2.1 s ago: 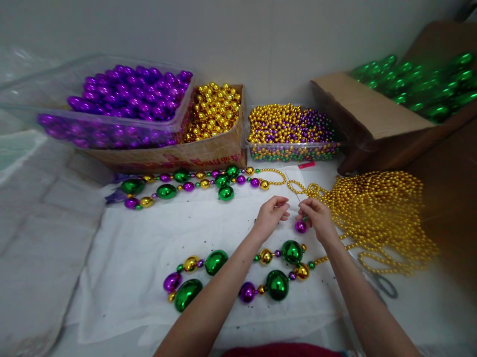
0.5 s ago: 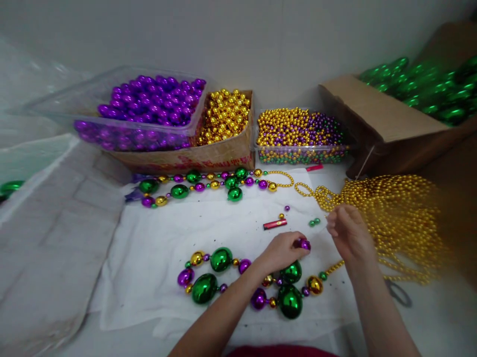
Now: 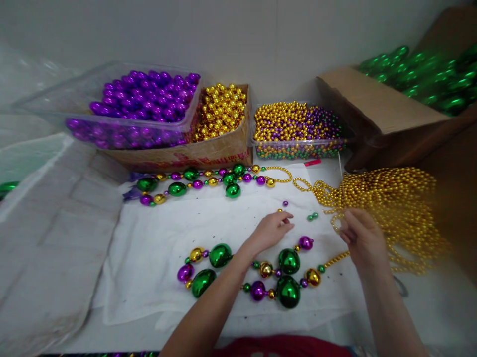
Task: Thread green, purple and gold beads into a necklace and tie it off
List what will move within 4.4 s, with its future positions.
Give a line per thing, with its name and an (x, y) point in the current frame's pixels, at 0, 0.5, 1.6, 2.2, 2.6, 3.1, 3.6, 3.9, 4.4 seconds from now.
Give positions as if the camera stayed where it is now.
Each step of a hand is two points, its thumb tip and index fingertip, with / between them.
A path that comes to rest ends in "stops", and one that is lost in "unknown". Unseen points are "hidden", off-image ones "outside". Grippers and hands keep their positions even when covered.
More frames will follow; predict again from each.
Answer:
long thin beading needle: (341, 180) (320, 211) (293, 226) (283, 218) (269, 204) (275, 205) (274, 205) (296, 210) (304, 200)
small green bead: (309, 217) (310, 216) (267, 204) (286, 219) hidden hidden hidden hidden hidden
left hand: (293, 225)/(293, 219) (311, 221)/(311, 217) (265, 204)/(269, 200) (280, 207)/(285, 210) (279, 206)/(284, 210) (281, 207)/(287, 211) (281, 207)/(288, 212) (279, 205)/(283, 203) (260, 202)/(262, 202)
right hand: (344, 214)/(345, 214) (331, 223)/(331, 220) (310, 240)/(308, 239) (290, 220)/(294, 214) (284, 222)/(282, 221) (290, 223)/(290, 225) (293, 224)/(293, 225) (313, 218)/(314, 217) (314, 224)/(315, 222)

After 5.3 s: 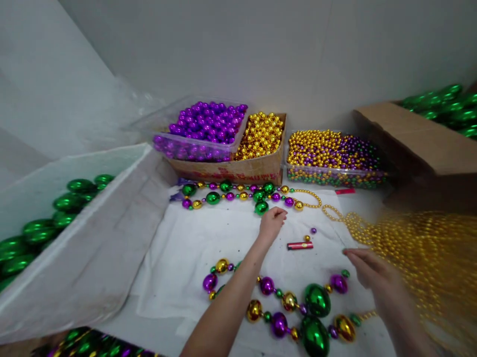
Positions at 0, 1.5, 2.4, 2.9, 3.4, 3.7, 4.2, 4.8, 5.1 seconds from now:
long thin beading needle: (333, 230) (312, 253) (309, 248) (294, 227) (292, 223) (298, 226) (311, 224) (323, 229) (321, 235)
medium gold bead: (298, 206) (280, 223) (294, 232) (312, 256) (312, 259) (319, 261) (328, 265) (344, 276) (344, 276)
large green bead: (261, 207) (261, 207) (261, 207) (261, 207) (261, 207) (261, 207) (261, 207) (268, 211) (276, 220)
left hand: (284, 214)/(287, 214) (275, 218)/(283, 220) (292, 229)/(298, 224) (294, 223)/(301, 224) (291, 217)/(300, 222) (296, 220)/(303, 226) (299, 223)/(303, 219) (267, 203)/(270, 209) (267, 211)/(279, 219)
right hand: (347, 255)/(346, 252) (334, 278)/(333, 281) (324, 268)/(324, 269) (326, 261)/(318, 246) (311, 252)/(308, 251) (322, 248)/(317, 250) (339, 244)/(333, 243) (350, 247)/(351, 246) (358, 256)/(358, 254)

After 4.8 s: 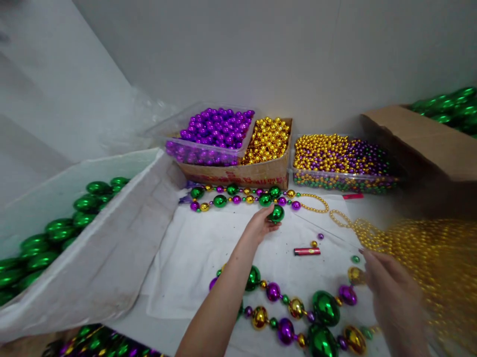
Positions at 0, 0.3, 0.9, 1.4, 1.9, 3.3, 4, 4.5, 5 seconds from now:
long thin beading needle: (333, 235) (331, 241) (329, 255) (325, 257) (317, 255) (297, 229) (277, 230) (311, 215) (336, 214)
large green bead: (276, 214) (284, 224) (293, 236) (294, 237) (294, 237) (312, 241) (287, 256) stops
left hand: (275, 207)/(278, 212) (275, 215)/(287, 223) (301, 249)/(292, 227) (299, 250)/(291, 227) (300, 250)/(291, 227) (295, 235)/(291, 224) (278, 225)/(279, 229) (296, 241)/(293, 221) (303, 249)/(300, 223)
right hand: (362, 255)/(363, 254) (371, 263)/(370, 261) (379, 277)/(374, 273) (362, 284)/(358, 273) (346, 277)/(341, 273) (325, 254)/(323, 257) (305, 248)/(301, 239) (310, 236)/(307, 240) (336, 235)/(333, 237)

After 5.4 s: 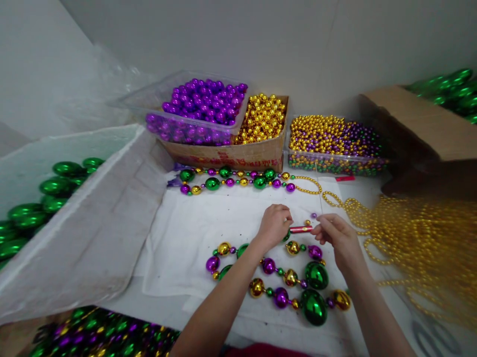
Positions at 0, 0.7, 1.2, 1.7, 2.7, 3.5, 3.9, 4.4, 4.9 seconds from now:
long thin beading needle: (321, 198) (351, 218) (334, 220) (322, 218) (323, 252) stops
medium purple bead: (315, 253) (297, 250) (292, 249) (287, 247) (285, 237) (302, 245) (312, 249) (331, 261) (326, 267)
small green bead: (303, 248) hidden hidden (277, 242) (278, 230) (303, 237) (317, 241) (340, 261) (337, 266)
medium gold bead: (292, 248) hidden hidden (271, 236) (271, 224) (303, 231) (324, 235) (352, 252) (354, 261)
large green bead: (285, 234) (297, 240) (295, 251) (270, 224) (257, 216) (252, 231) (255, 229) stops
left hand: (291, 221)/(290, 221) (318, 208)/(314, 212) (313, 219)/(311, 224) (276, 191)/(274, 193) (239, 192)/(237, 195) (261, 231)/(262, 220) (265, 224)/(263, 218) (343, 277)/(330, 247) (340, 282)/(323, 270)
right hand: (321, 220)/(319, 222) (366, 239)/(362, 237) (349, 240)/(343, 242) (341, 241)/(339, 243) (344, 264)/(342, 268) (273, 227)/(273, 231) (330, 225)/(325, 227) (363, 239)/(362, 239) (397, 241)/(394, 243)

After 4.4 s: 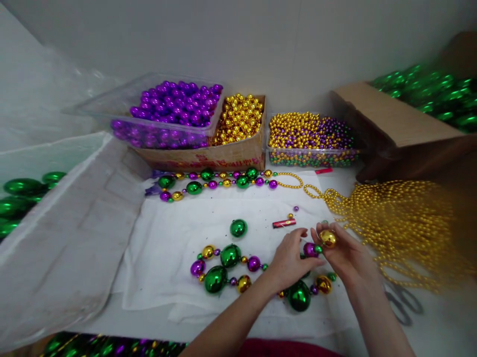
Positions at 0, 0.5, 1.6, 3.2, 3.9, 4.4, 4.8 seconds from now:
long thin beading needle: (306, 242) (306, 242) (320, 243) (278, 224) (278, 224) (278, 228) (278, 228)
medium purple bead: (310, 250) (308, 257) (313, 260) hidden (316, 262) hidden hidden
medium gold bead: (327, 239) (330, 247) (334, 249) hidden (308, 241) hidden hidden
left hand: (322, 264)/(310, 237) (320, 269)/(305, 260) (304, 237)/(304, 241) (284, 225)/(284, 229) (287, 227)/(291, 226) stops
right hand: (336, 226)/(336, 226) (364, 224)/(363, 226) (351, 229)/(346, 231) unknown

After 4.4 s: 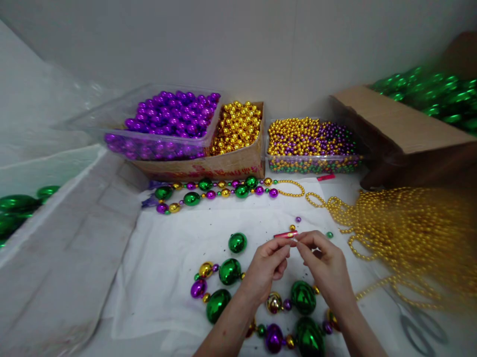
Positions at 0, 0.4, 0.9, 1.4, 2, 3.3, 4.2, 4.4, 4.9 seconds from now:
long thin beading needle: (279, 247) (280, 248) (280, 249) (280, 250) (280, 254) (276, 250) (273, 239) (282, 241) (329, 223)
medium gold bead: hidden hidden hidden hidden hidden (311, 262) (314, 250) (317, 259) (317, 259)
left hand: (291, 247)/(295, 245) (291, 248)/(294, 246) (292, 250)/(295, 247) (291, 251)/(294, 249) (292, 255)/(299, 253) (306, 255)/(313, 258) (307, 244)/(309, 248) (306, 249)/(308, 253) (294, 209)/(294, 208)
right hand: (298, 243)/(298, 250) (297, 244)/(294, 249) (297, 244)/(295, 249) (296, 247)/(296, 251) (299, 249)/(299, 251) (349, 257)/(345, 260) (331, 247)/(326, 232) (310, 247)/(306, 246) (336, 245)/(335, 245)

